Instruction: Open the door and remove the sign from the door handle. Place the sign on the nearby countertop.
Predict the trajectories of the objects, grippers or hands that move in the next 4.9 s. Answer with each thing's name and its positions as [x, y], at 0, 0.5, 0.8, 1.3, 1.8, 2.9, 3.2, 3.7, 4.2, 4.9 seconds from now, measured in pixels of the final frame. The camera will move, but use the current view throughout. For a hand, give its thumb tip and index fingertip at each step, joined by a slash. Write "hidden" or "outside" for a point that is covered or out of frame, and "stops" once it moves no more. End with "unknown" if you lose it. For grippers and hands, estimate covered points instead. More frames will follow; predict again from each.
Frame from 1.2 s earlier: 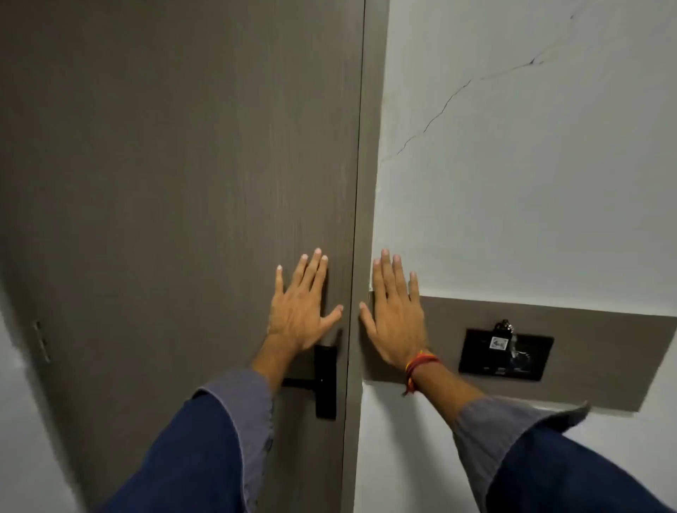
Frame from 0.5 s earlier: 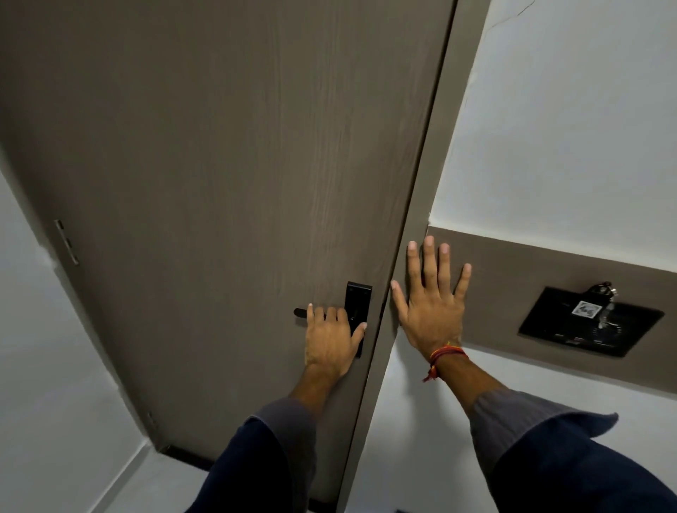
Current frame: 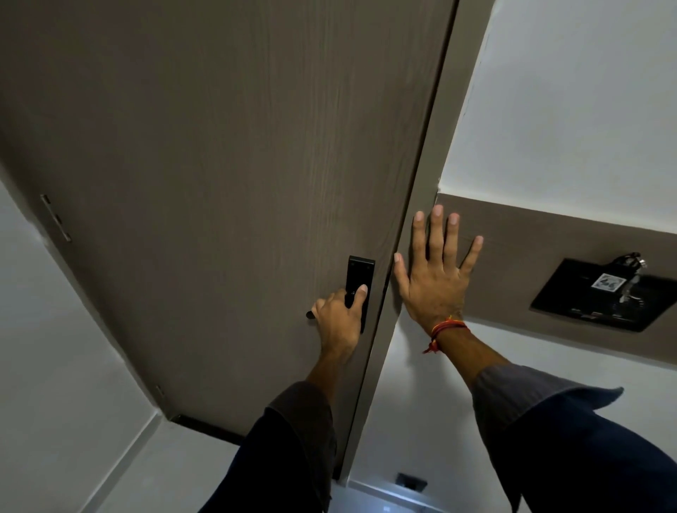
brown wooden door: [233, 212] [228, 218] [228, 215] [227, 222] [229, 254] [184, 326] [185, 311] [166, 308] stops
white do-not-disturb sign: hidden hidden hidden hidden [364, 379] [282, 398] [281, 381] [434, 347] outside outside
left hand: [361, 287]/[355, 303] [360, 300]/[348, 308] [359, 317]/[333, 316] [341, 338]/[309, 316] [312, 388]/[281, 361] [236, 490]/[194, 450] [248, 477]/[206, 431] [453, 317]/[484, 199] outside outside
right hand: [401, 250]/[430, 214] [401, 250]/[428, 213] [400, 261]/[431, 222] [400, 286]/[430, 240] [403, 314]/[418, 259] [277, 351]/[275, 347] [276, 334]/[276, 336] [420, 231]/[440, 249] outside outside

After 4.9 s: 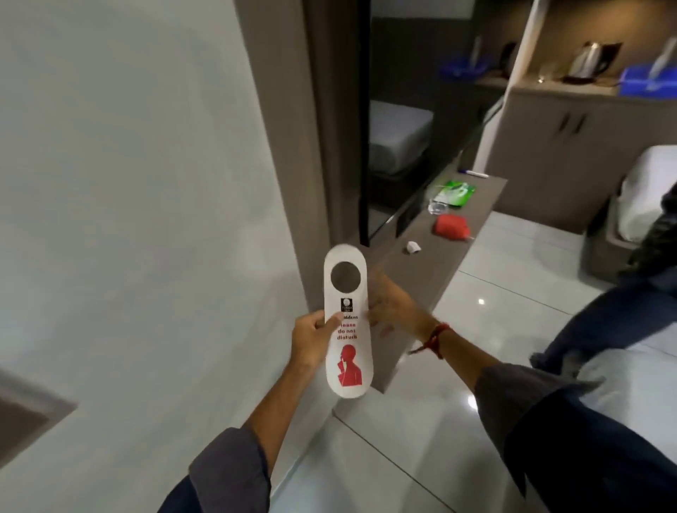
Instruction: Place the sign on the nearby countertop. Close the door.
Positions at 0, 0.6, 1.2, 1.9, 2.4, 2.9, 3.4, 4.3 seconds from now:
white do-not-disturb sign: [347, 322] [381, 321] [380, 319] [335, 474] hidden hidden hidden hidden
left hand: [341, 317]/[341, 320] [372, 327]/[366, 322] [366, 330]/[358, 314] outside unknown
right hand: [377, 314]/[374, 293] [393, 334]/[389, 314] [383, 329]/[383, 306] outside unknown

